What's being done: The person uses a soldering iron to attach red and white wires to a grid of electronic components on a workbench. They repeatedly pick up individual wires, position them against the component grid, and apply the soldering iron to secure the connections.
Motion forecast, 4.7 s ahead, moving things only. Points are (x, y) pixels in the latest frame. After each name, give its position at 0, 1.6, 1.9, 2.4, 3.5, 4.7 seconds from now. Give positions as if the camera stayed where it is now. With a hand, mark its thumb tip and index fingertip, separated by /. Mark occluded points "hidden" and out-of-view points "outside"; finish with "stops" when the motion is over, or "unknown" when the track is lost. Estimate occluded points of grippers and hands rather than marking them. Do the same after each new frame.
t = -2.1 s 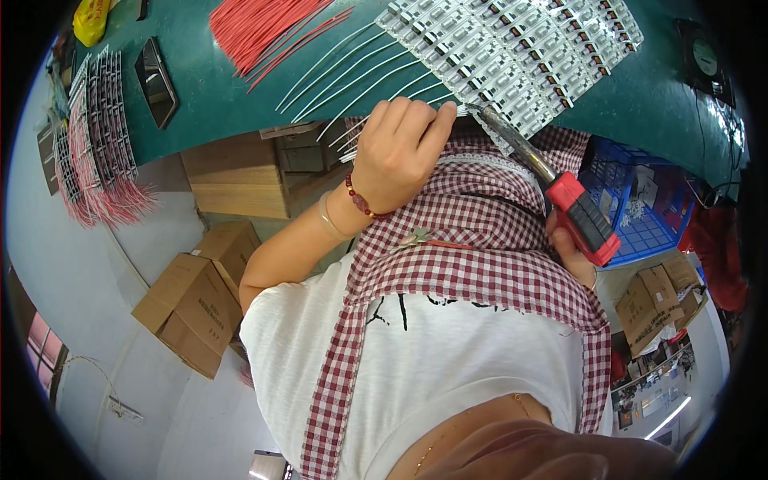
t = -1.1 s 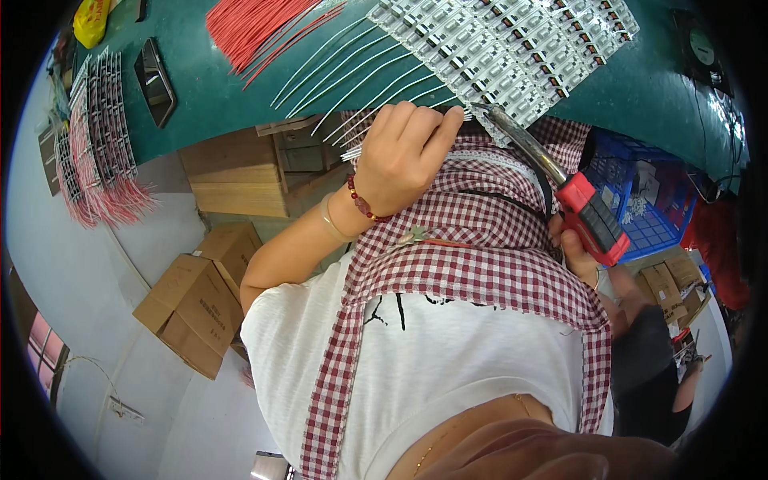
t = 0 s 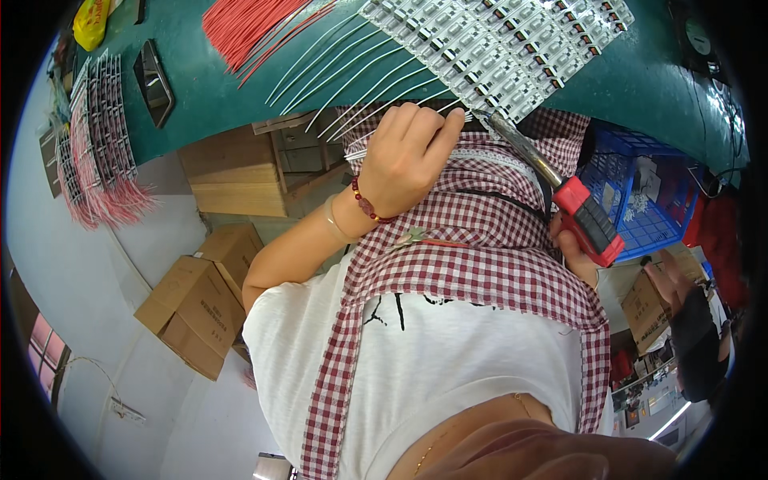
red soldering gun: (575, 199) (586, 199) (582, 198) (583, 200) (578, 198) (731, 210)
right hand: (550, 228)/(554, 219) (559, 231)/(559, 219) (556, 226)/(558, 215) (557, 230)/(557, 218) (550, 227)/(555, 214) (722, 195)/(719, 171)

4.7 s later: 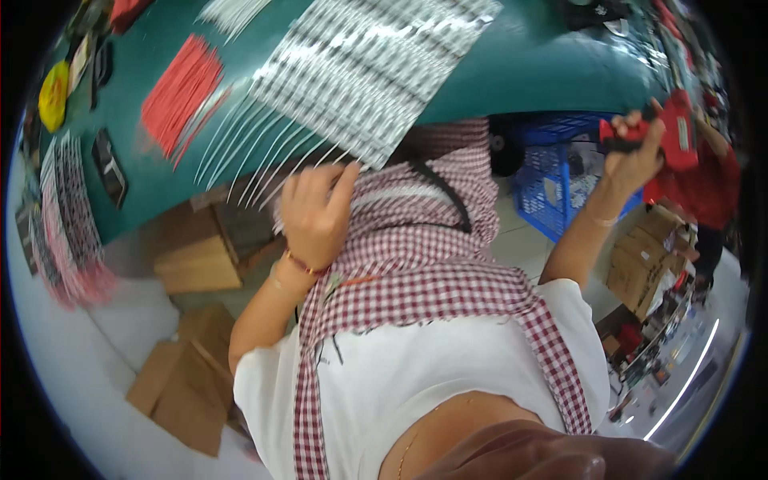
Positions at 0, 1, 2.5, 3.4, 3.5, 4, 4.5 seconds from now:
red soldering gun: (672, 130) (504, 197) (517, 196) (585, 101) (578, 86) (571, 62) (552, 101)
small bunch of red wires: hidden hidden hidden hidden hidden (152, 98) (133, 76)
left hand: (340, 182)/(354, 163) (349, 178)/(356, 159) (355, 178)/(357, 171) outside (202, 57)/(188, 48) (177, 77)/(173, 76) (134, 76)/(139, 68)
right hand: (656, 121)/(645, 101) (482, 224)/(483, 218) (492, 234)/(492, 209) (584, 124)/(548, 98) (582, 107)/(541, 81) (581, 88)/(537, 68) (556, 121)/(511, 100)

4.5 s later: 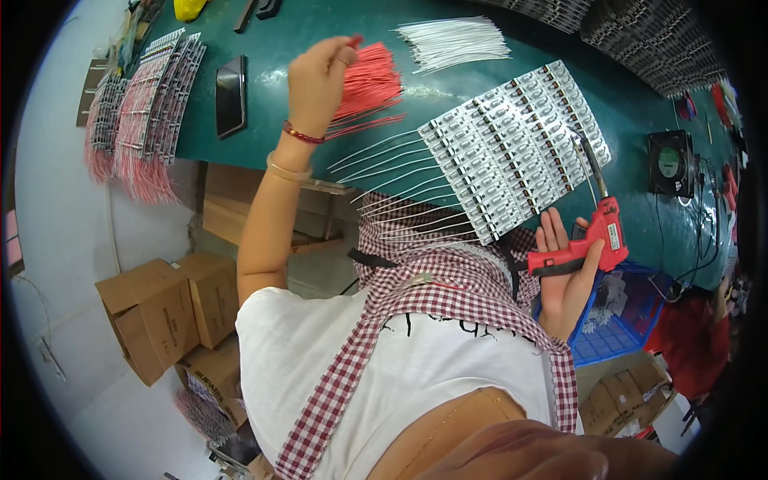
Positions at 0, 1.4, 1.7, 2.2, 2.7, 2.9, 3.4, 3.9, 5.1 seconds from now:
red soldering gun: (604, 226) (606, 229) (556, 211) (530, 201) (526, 210) (534, 212) (533, 213) (545, 216) (541, 231)
small bunch of red wires: (346, 46) (378, 160) (373, 154) (381, 152) (386, 156) (387, 156) (389, 157) (391, 159) (397, 171)
left hand: (349, 47)/(353, 44) (406, 145)/(410, 138) (412, 153)/(419, 144) (412, 153)/(425, 138) (413, 155)/(430, 141) (414, 155)/(430, 142) (416, 155)/(431, 141) (418, 159)/(432, 146) (423, 171)/(440, 157)
right hand: (602, 239)/(579, 217) (605, 257)/(580, 234) (547, 238)/(533, 223) (514, 230)/(511, 224) (504, 246)/(510, 236) (508, 247)/(515, 231) (512, 245)/(518, 230) (524, 243)/(523, 225) (519, 258)/(521, 242)

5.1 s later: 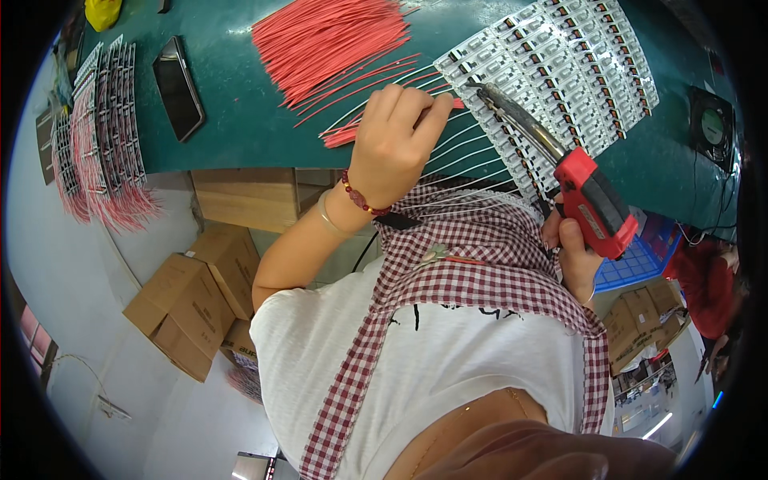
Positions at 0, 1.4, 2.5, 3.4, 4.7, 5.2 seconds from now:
red soldering gun: (583, 184) (585, 182) (565, 169) (569, 173) (610, 186) (613, 185)
small bunch of red wires: (391, 121) (370, 117) (381, 116) (380, 113) (376, 88) (348, 83)
left hand: (427, 114)/(447, 94) (416, 104)/(425, 93) (432, 90)/(424, 84) (432, 87)/(425, 82) (421, 73)/(412, 66) (389, 61)/(382, 58)
right hand: (558, 220)/(558, 193) (564, 218)/(560, 183) (542, 206)/(546, 186) (543, 210)/(548, 185) (587, 216)/(581, 189) (589, 214)/(584, 188)

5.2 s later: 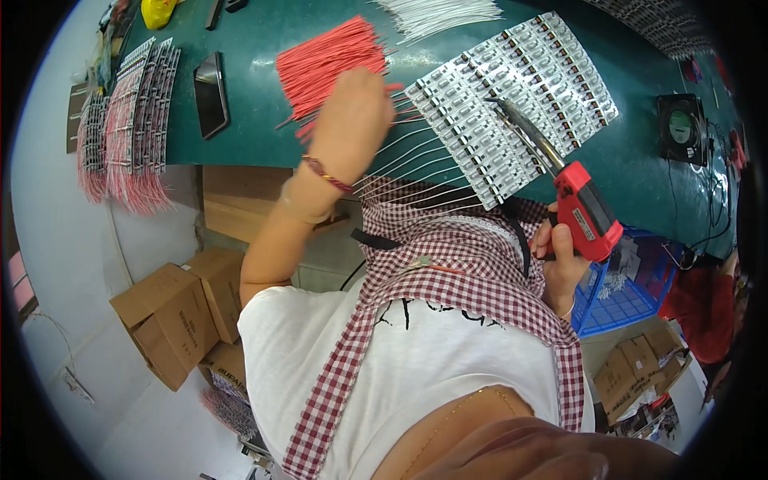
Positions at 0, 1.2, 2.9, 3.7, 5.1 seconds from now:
red soldering gun: (578, 196) (532, 150) (523, 162) (529, 160) (560, 158)
small bunch of red wires: (348, 110) (441, 197) (439, 197) (447, 196) (485, 194)
left hand: (382, 95)/(376, 92) (478, 194)/(484, 191) (489, 201)/(488, 194) (493, 202)/(493, 196) (494, 196)/(492, 192)
right hand: (557, 223)/(552, 204) (513, 199)/(508, 190) (495, 202)/(514, 168) (501, 202)/(516, 169) (526, 207)/(524, 190)

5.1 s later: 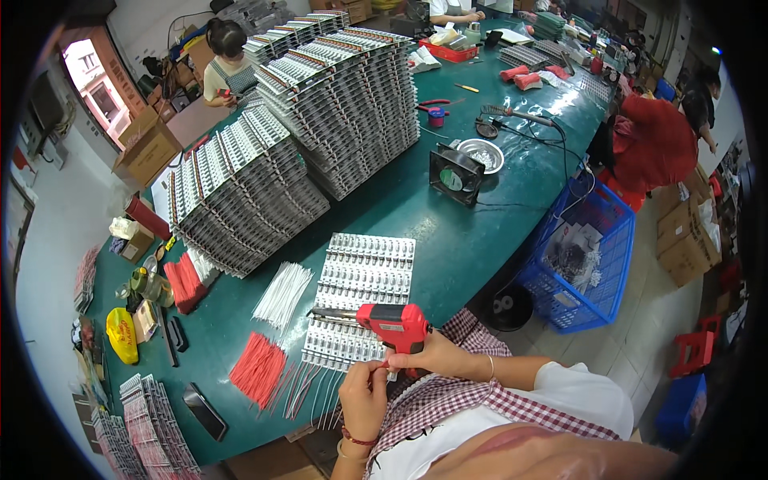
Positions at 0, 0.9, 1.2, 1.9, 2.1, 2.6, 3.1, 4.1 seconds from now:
red soldering gun: (384, 320) (381, 321) (383, 322) (376, 337) (376, 344) (370, 357) stops
left hand: (382, 369)/(380, 368) (381, 368)/(380, 369) (383, 368)/(382, 370) (386, 373)/(383, 376) (386, 374)/(385, 376) (380, 386)/(377, 386) stops
right hand: (388, 362)/(388, 353) (389, 365)/(391, 359) (389, 365)/(389, 359) (389, 376)/(384, 358) stops

